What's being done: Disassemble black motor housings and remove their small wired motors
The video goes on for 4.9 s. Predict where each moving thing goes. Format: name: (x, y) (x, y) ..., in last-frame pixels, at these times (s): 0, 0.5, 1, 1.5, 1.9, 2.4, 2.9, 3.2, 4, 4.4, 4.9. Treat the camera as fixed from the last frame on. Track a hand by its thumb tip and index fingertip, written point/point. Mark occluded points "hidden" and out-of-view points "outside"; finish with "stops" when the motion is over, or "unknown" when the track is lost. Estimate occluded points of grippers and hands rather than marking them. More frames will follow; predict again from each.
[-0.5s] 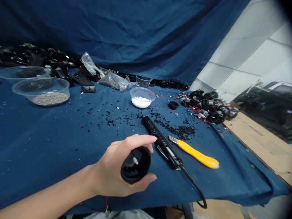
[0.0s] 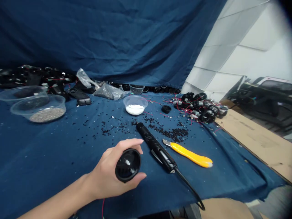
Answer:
round black motor housing with wired motor: (128, 165) (122, 150) (110, 149) (110, 148) (111, 140) (118, 132) (135, 123) (136, 125) (141, 126) stops
left hand: (143, 173)/(143, 141) (141, 168)/(133, 127) (109, 122)/(128, 124) (112, 122)/(128, 124) (114, 122)/(122, 128) (116, 123)/(127, 128) (132, 137)/(132, 134) (134, 148)/(137, 145) (129, 133)/(128, 130) (128, 134)/(128, 133) (120, 125)/(124, 124)

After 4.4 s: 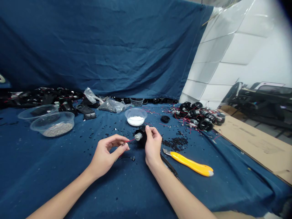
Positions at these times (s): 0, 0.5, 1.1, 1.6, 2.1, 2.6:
round black motor housing with wired motor: (140, 137) (139, 137) (138, 137) (136, 136) (133, 138) (132, 139)
left hand: (129, 144)/(129, 143) (122, 136)/(126, 135) (131, 148)/(135, 139) (130, 152)/(135, 147) (129, 143)/(126, 150) (131, 147)/(127, 153)
right hand: (147, 125)/(146, 133) (145, 126)/(144, 133) (145, 127)/(144, 133) (141, 127)/(141, 133) (137, 129)/(137, 134) (136, 130)/(136, 136)

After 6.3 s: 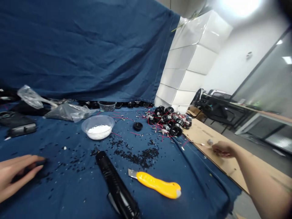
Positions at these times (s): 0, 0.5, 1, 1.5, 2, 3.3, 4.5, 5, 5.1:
small silver motor with red wire and circuit board: (210, 142) (210, 146) (180, 127) (55, 178) outside (4, 174) (41, 193) (43, 190) (42, 191)
tiny white plastic gear: (65, 148) (65, 148) (65, 148) (65, 148) (65, 148) hidden hidden (57, 179) (54, 183)
right hand: (213, 140)/(210, 143) (205, 140)/(209, 147) (185, 123)/(189, 131) (55, 183)/(60, 187) outside/(8, 200) (63, 150)/(70, 148) (55, 176)/(61, 178) stops

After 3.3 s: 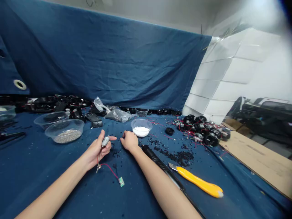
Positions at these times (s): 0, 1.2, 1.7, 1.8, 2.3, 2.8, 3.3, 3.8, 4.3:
small silver motor with red wire and circuit board: (105, 141) (120, 157) (121, 156) (121, 156) (120, 156) (120, 155) (120, 155) (118, 158) (119, 159)
left hand: (105, 128)/(114, 139) (131, 162)/(123, 165) (129, 158)/(126, 160) (129, 158)/(126, 161) (130, 158)/(126, 161) (130, 158)/(125, 161) (129, 157)/(124, 161) (123, 159)/(118, 163) (121, 160)/(119, 163)
right hand: (120, 137)/(122, 137) (130, 148)/(131, 151) (129, 149)/(130, 151) (129, 149)/(129, 151) (128, 149)/(129, 151) (128, 150)/(129, 151) (126, 153)/(127, 152) (125, 157)/(124, 155) (124, 158)/(124, 157)

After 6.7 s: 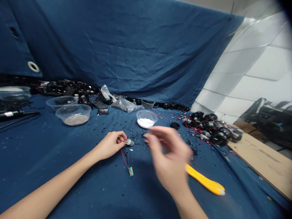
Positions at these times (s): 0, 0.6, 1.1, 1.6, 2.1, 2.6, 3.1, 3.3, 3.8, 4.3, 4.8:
small silver motor with red wire and circuit board: (130, 142) (139, 131) (152, 132) (137, 137) (137, 137) (136, 141) (134, 145) (135, 145) (133, 146) stops
tiny white plastic gear: (131, 150) (131, 150) (132, 150) (132, 139) (131, 140) hidden hidden hidden hidden hidden hidden
left hand: (126, 143)/(128, 143) (121, 127)/(129, 122) (134, 152)/(133, 152) (133, 145)/(131, 147) (132, 141)/(130, 140) (132, 148)/(133, 143) (130, 151)/(135, 143) (131, 151)/(135, 142) (129, 151)/(134, 142) (129, 152)/(134, 144) (130, 152)/(133, 146)
right hand: (140, 142)/(138, 132) (140, 130)/(137, 129) (154, 123)/(149, 134) (135, 134)/(134, 136) (134, 135)/(134, 138) (129, 143)/(134, 147) (130, 147)/(136, 151) (130, 147)/(136, 150) (127, 148)/(134, 152) (127, 148)/(133, 151) (125, 147)/(132, 150)

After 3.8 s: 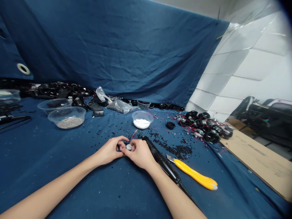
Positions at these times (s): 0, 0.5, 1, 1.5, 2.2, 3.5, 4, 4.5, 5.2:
left hand: (125, 152)/(130, 143) (124, 153)/(129, 145) (125, 153)/(128, 147) (126, 154)/(127, 151) (125, 154)/(127, 150) (126, 154)/(125, 150) (124, 152)/(128, 149) (124, 152)/(128, 148) (124, 153)/(127, 147)
right hand: (123, 149)/(130, 152) (123, 149)/(129, 152) (121, 148)/(127, 152) (123, 150)/(129, 152) (123, 151)/(127, 152) (123, 150)/(127, 152) (122, 149)/(126, 148) (122, 149)/(125, 148) (124, 147)/(128, 148)

